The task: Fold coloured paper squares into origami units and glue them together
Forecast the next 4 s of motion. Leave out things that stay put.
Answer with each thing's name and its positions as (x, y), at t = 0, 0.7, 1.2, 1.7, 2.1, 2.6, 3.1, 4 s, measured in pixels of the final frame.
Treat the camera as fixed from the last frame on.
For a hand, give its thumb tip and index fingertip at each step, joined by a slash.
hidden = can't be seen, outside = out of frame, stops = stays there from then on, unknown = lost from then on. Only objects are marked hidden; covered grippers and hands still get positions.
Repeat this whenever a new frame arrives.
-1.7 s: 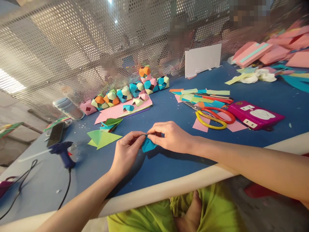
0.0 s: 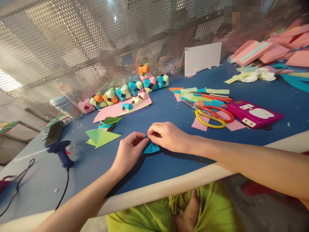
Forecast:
blue folded origami unit: (151, 147) (148, 145) (149, 145) (146, 140) (150, 143) (148, 138) (149, 125) (149, 125)
left hand: (149, 138)/(147, 141) (146, 136)/(145, 139) (145, 137)/(144, 140) (143, 135)/(142, 137) (147, 139)/(146, 141) (145, 137)/(143, 136) (122, 127)/(125, 123) (107, 124)/(112, 124)
right hand: (151, 136)/(151, 140) (148, 137)/(149, 139) (149, 137)/(148, 139) (147, 139)/(148, 140) (151, 139)/(152, 141) (150, 133)/(153, 138) (158, 117)/(157, 117) (155, 117)/(157, 115)

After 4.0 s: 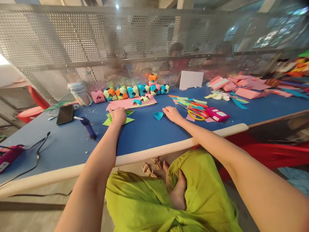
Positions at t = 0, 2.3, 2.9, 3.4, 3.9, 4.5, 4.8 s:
orange paper square: hidden (187, 134) (176, 117) (176, 119) (181, 123) (181, 128) (180, 130)
left hand: (124, 111)/(125, 113) (176, 131)/(180, 131) (173, 115)/(170, 117) (172, 115)/(171, 118) (172, 120)/(172, 125) (171, 125)/(173, 127) (170, 125)/(172, 128)

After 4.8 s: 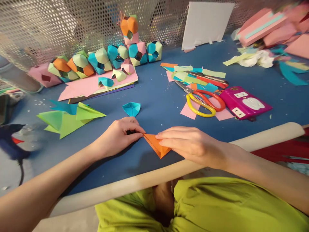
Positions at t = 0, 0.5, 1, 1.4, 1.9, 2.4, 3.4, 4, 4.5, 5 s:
orange paper square: (159, 144) (158, 144) (158, 143) (157, 143) (158, 144) (158, 144) (170, 142) (163, 143) (165, 140) (158, 122)
left hand: (143, 133)/(147, 136) (143, 133)/(145, 136) (142, 133)/(145, 136) (142, 133)/(145, 136) (141, 130)/(144, 131) (151, 147)/(151, 144) (161, 153)/(167, 145) (159, 154)/(154, 144) (164, 152)/(164, 135) (154, 127)/(151, 128)
right hand: (170, 144)/(159, 147) (168, 147)/(162, 150) (168, 147)/(162, 150) (167, 147)/(162, 149) (166, 149)/(161, 150) (167, 152)/(159, 151) (191, 137)/(178, 135) (177, 156)/(177, 137) (179, 131)/(176, 132) (172, 136)/(177, 103)

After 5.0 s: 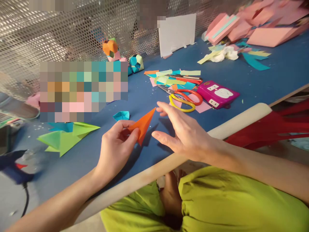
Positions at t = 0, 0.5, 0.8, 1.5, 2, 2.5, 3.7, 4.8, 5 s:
orange paper square: (143, 125) (148, 131) (154, 133) (152, 142) (151, 143) (150, 143) (133, 128) (133, 124) (134, 125)
left hand: (140, 130)/(138, 131) (140, 132)/(134, 131) (138, 133)/(138, 135) (135, 142)/(148, 135) (137, 145)/(151, 137) (137, 145)/(144, 138) (119, 117)/(126, 119) (131, 123)/(130, 121) (132, 123)/(131, 121)
right hand: (152, 135)/(154, 106) (161, 128)/(152, 108) (166, 128)/(153, 120) (161, 135)/(151, 140) (162, 138)/(158, 141) (167, 135)/(166, 139) (138, 118)/(139, 125) (140, 119)/(142, 115) (142, 120)/(142, 116)

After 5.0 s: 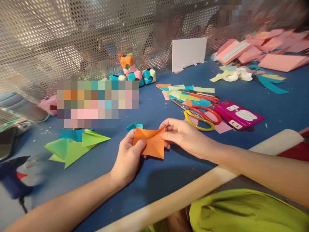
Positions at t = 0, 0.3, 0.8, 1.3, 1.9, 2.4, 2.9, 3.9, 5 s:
orange paper square: (151, 141) (152, 143) (156, 145) (152, 142) (152, 142) (153, 146) (153, 150) (155, 151) (156, 149)
left hand: (149, 139)/(148, 137) (148, 138)/(149, 136) (153, 138)/(159, 137) (150, 135)/(154, 142) (151, 137)/(154, 137) (151, 139)/(153, 137) (155, 140)/(151, 142) (152, 147)/(153, 141) (156, 147)/(154, 143)
right hand: (160, 136)/(159, 132) (159, 135)/(159, 132) (158, 133)/(156, 134) (150, 129)/(149, 133) (152, 133)/(153, 136) (154, 135)/(155, 137) (156, 139)/(152, 141) (161, 141)/(155, 148) (160, 139)/(159, 146)

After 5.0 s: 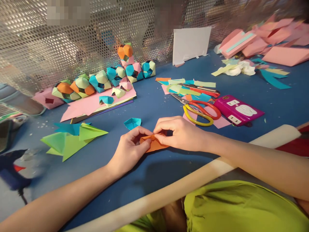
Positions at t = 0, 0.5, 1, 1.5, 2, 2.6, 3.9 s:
left hand: (154, 141)/(152, 137) (151, 134)/(152, 136) stops

